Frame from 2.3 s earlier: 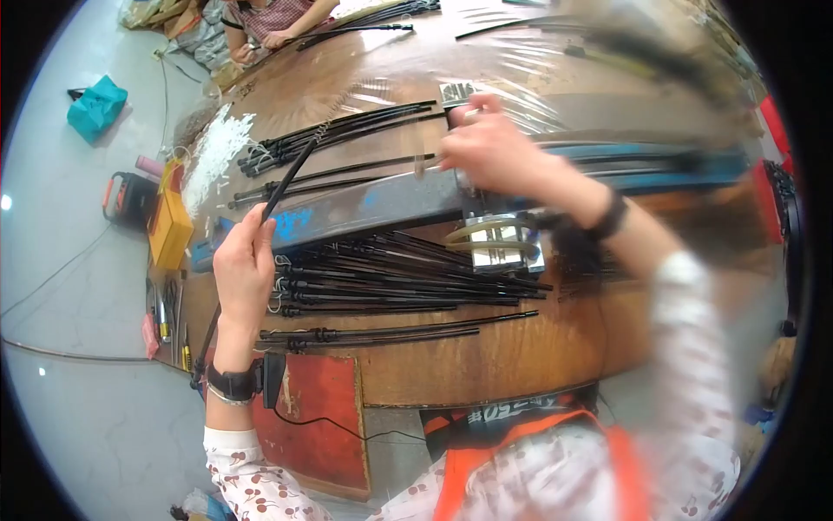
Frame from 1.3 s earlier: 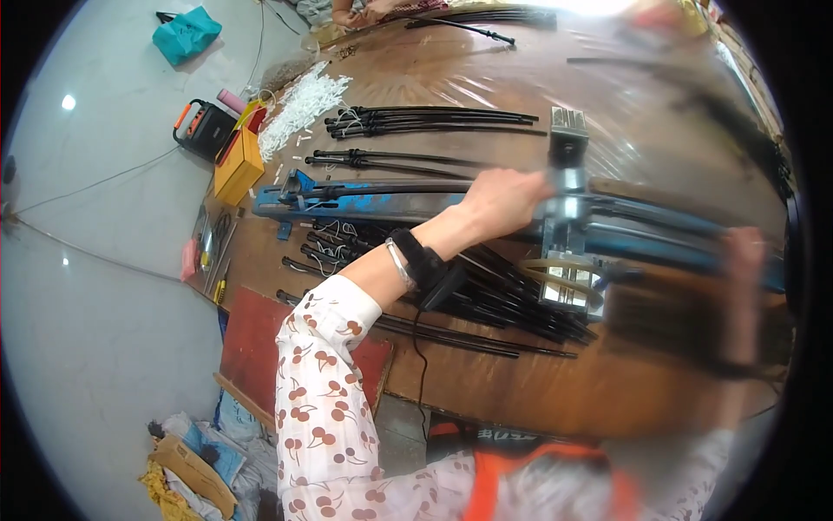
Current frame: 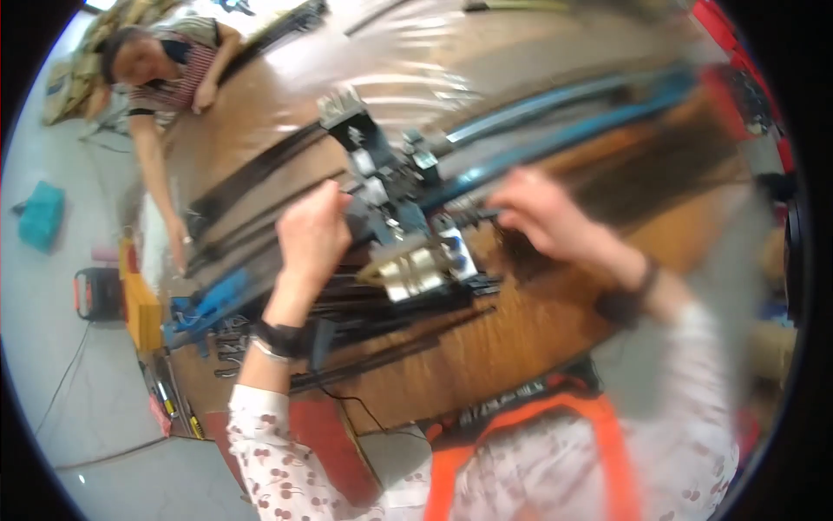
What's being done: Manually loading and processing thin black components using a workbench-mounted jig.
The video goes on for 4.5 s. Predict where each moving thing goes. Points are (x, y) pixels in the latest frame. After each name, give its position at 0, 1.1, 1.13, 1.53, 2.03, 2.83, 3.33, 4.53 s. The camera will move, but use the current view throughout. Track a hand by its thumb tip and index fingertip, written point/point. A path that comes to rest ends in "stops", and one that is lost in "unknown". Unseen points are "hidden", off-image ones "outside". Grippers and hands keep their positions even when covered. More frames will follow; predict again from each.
black umbrella shaft: (280, 247) (255, 186) (255, 186) hidden hidden hidden hidden hidden
black umbrella shaft: (345, 373) (390, 368) (391, 368) (351, 373) (284, 216) (302, 237) (301, 260) (191, 344)
long coil spring: hidden (628, 250) (632, 254) (625, 258) (601, 148) (553, 173) (540, 208) (257, 122)
left hand: (342, 198)/(334, 203) (477, 343)/(464, 346) (479, 342)/(465, 345) (480, 333)/(469, 334) (424, 204)/(476, 140) (341, 241)/(372, 190) (340, 264)/(380, 220) (192, 317)/(184, 299)
right hand: (499, 213)/(495, 198) (528, 323)/(527, 302) (527, 323)/(527, 302) (518, 318)/(508, 304) (576, 156)/(584, 118) (529, 175)/(513, 144) (498, 204)/(490, 172) (373, 175)/(373, 167)

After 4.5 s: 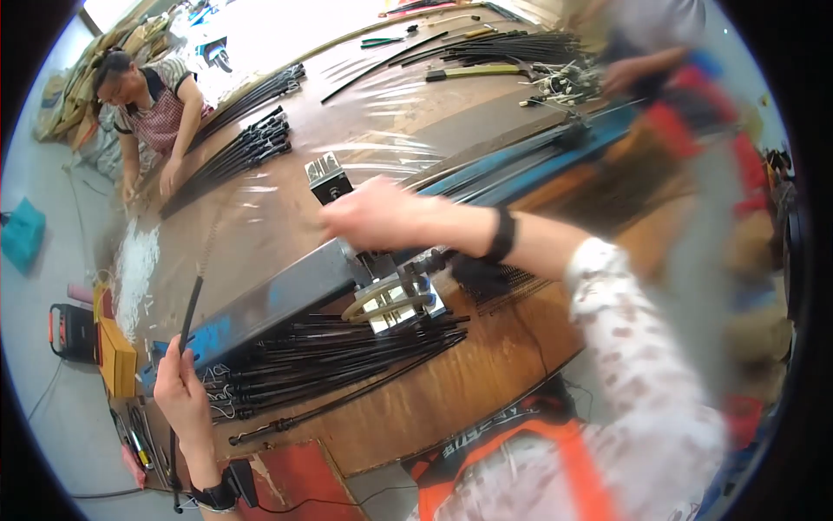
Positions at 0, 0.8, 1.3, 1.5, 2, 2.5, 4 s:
black umbrella shaft: (176, 384) (245, 298) (262, 288) (259, 287) (273, 284) (227, 252) (227, 252)
black umbrella shaft: (351, 397) (351, 397) (351, 397) (351, 397) (351, 397) (355, 394) (381, 247)
long coil spring: (254, 176) (438, 189) hidden hidden hidden hidden hidden
long coil spring: hidden hidden hidden hidden hidden (551, 275) (591, 207)
left hand: (184, 352)/(176, 334) (332, 244)/(325, 252) (327, 247)/(315, 255) (328, 244)/(317, 253) (313, 251)/(310, 251) (383, 383)/(373, 381) (473, 241)/(496, 205)
right hand: (353, 230)/(353, 223) (529, 146)/(528, 144) (504, 243)/(494, 224) (489, 253)/(478, 231) (468, 262)/(470, 244) (504, 318)/(494, 310) (562, 217)/(573, 174)

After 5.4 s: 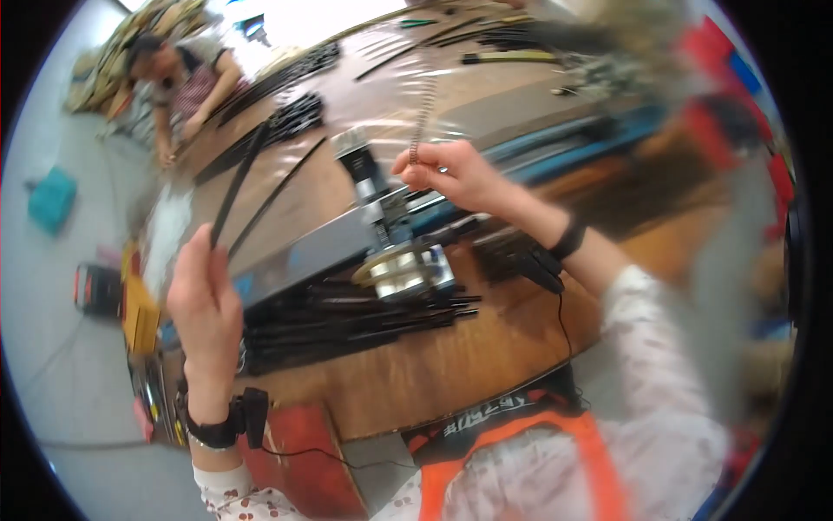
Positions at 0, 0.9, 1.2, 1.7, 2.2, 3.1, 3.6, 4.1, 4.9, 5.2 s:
black umbrella shaft: (208, 260) (254, 275) (264, 267) (278, 266) (282, 258) (247, 209) stops
black umbrella shaft: hidden hidden hidden hidden hidden (335, 349) (353, 370) (430, 328) (420, 237) (349, 263)
long coil spring: (419, 85) (448, 172) (466, 172) hidden hidden hidden hidden hidden hidden hidden
long coil spring: hidden hidden hidden hidden hidden hidden (578, 271) (597, 255) (570, 219) (503, 213)
left hand: (214, 255)/(209, 231) (285, 264)/(283, 253) (342, 225)/(336, 226) (333, 232)/(326, 238) (334, 228)/(326, 235) (368, 346)/(356, 341) (440, 347)/(435, 342) (427, 320)/(442, 297) (388, 251)/(414, 220) (328, 265)/(341, 242)
right hand: (410, 179)/(405, 172) (545, 135)/(541, 135) (554, 132)/(553, 130) (529, 188)/(521, 170) (468, 248)/(464, 225) (515, 302)/(510, 297) (507, 314)/(507, 309) (519, 295)/(516, 263) (525, 223)/(523, 199) (501, 210)/(498, 188)

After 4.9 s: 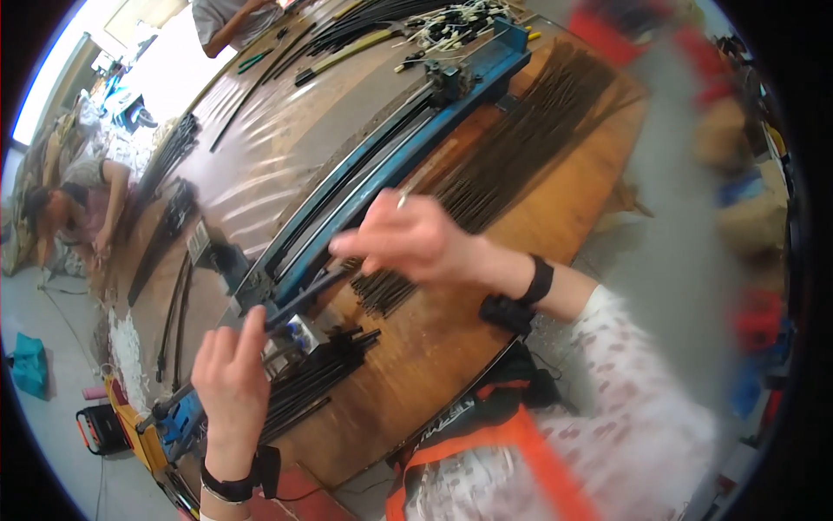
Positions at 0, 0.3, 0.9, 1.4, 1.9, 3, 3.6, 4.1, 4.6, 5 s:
black umbrella shaft: (241, 345) (208, 383) (159, 465) (164, 459) (180, 386) (194, 373) (174, 343) (159, 320) stops
bunch of black umbrella shafts: hidden hidden hidden hidden hidden hidden (285, 433) (347, 421) (339, 409) (339, 409)
long coil spring: (416, 228) (339, 258) (139, 250) (238, 264) (335, 197) hidden hidden hidden hidden hidden
left hand: (251, 342)/(254, 310) (216, 371)/(213, 352) (164, 447)/(158, 441) (176, 417)/(168, 411) (241, 309)/(236, 311) (233, 310)/(230, 317) (302, 415)/(291, 413) (389, 390)/(379, 383) (374, 381)/(359, 373) (347, 384)/(334, 380)
right hand: (369, 254)/(344, 240) (340, 252)/(318, 238) (215, 305)/(211, 296) (300, 199)/(294, 206) (409, 112)/(408, 111) (349, 279)/(336, 270) (424, 318)/(412, 312) (425, 364)/(413, 348) (413, 319)/(401, 306) (420, 294)/(415, 293)

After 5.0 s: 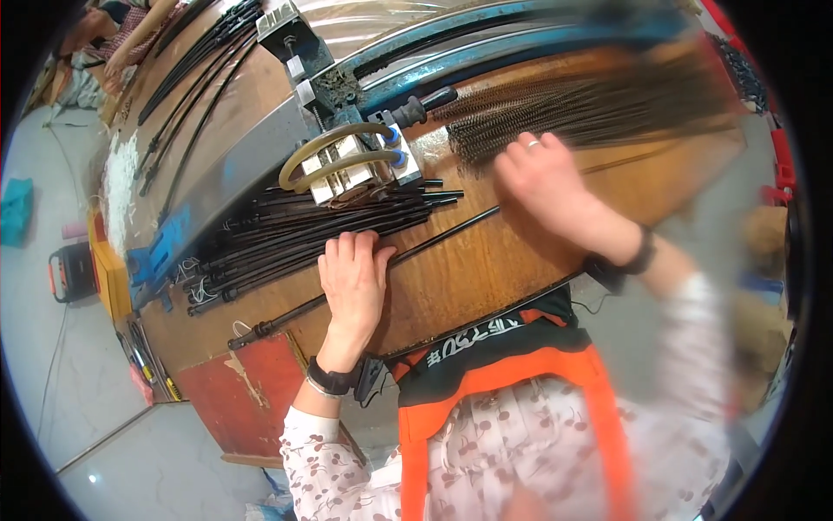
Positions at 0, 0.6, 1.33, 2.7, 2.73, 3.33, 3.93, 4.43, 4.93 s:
bunch of black umbrella shafts: (364, 276) (366, 283) (371, 283) (371, 275) (370, 274) (378, 290) (389, 284) (376, 285) (388, 283)
bunch of long coil springs: (618, 162) (604, 172) (624, 174) (613, 175) (612, 172) (638, 191) (622, 182) (621, 178) (629, 179)
left hand: (387, 248)/(373, 239) (442, 254)/(430, 252) (469, 253)/(461, 236) (449, 257)/(442, 248) (448, 252)/(441, 243) (367, 239)/(355, 222) (411, 248)/(411, 234) (443, 266)/(437, 246) (392, 257)/(379, 244)
right hand: (517, 178)/(515, 173) (497, 242)/(501, 226) (512, 190)/(507, 182) (518, 233)/(502, 219) (516, 232)/(500, 219) (505, 205)/(507, 196) (511, 234)/(508, 216) (529, 204)/(519, 191) (503, 194)/(498, 186)

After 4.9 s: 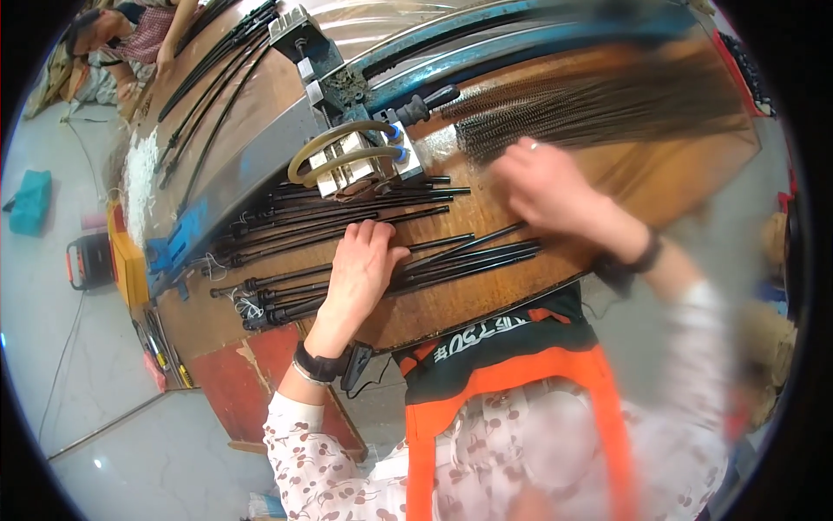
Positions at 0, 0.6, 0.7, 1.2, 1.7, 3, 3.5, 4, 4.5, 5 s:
bunch of black umbrella shafts: (397, 277) (390, 273) (385, 276) (395, 275) (395, 275) (390, 275) (389, 267) (389, 262) (402, 244) (440, 183)
bunch of long coil springs: (638, 176) (617, 177) (615, 188) (636, 174) (636, 174) (628, 176) (629, 173) (636, 171) (650, 147) (679, 114)
left hand: (401, 252)/(389, 239) (428, 252)/(421, 248) (435, 252)/(430, 249) (395, 230)/(389, 220) (400, 244)/(389, 235) (461, 230)/(451, 228) (460, 263)/(470, 222) (460, 251)/(460, 231) (474, 201)/(479, 188) (520, 169)/(521, 141)
right hand: (511, 191)/(506, 182) (502, 235)/(499, 217) (503, 246)/(491, 223) (521, 173)/(523, 171) (530, 168)/(529, 161) (512, 225)/(495, 199) (561, 245)/(549, 200) (559, 224)/(557, 194) (573, 169)/(582, 159) (613, 125)/(611, 110)

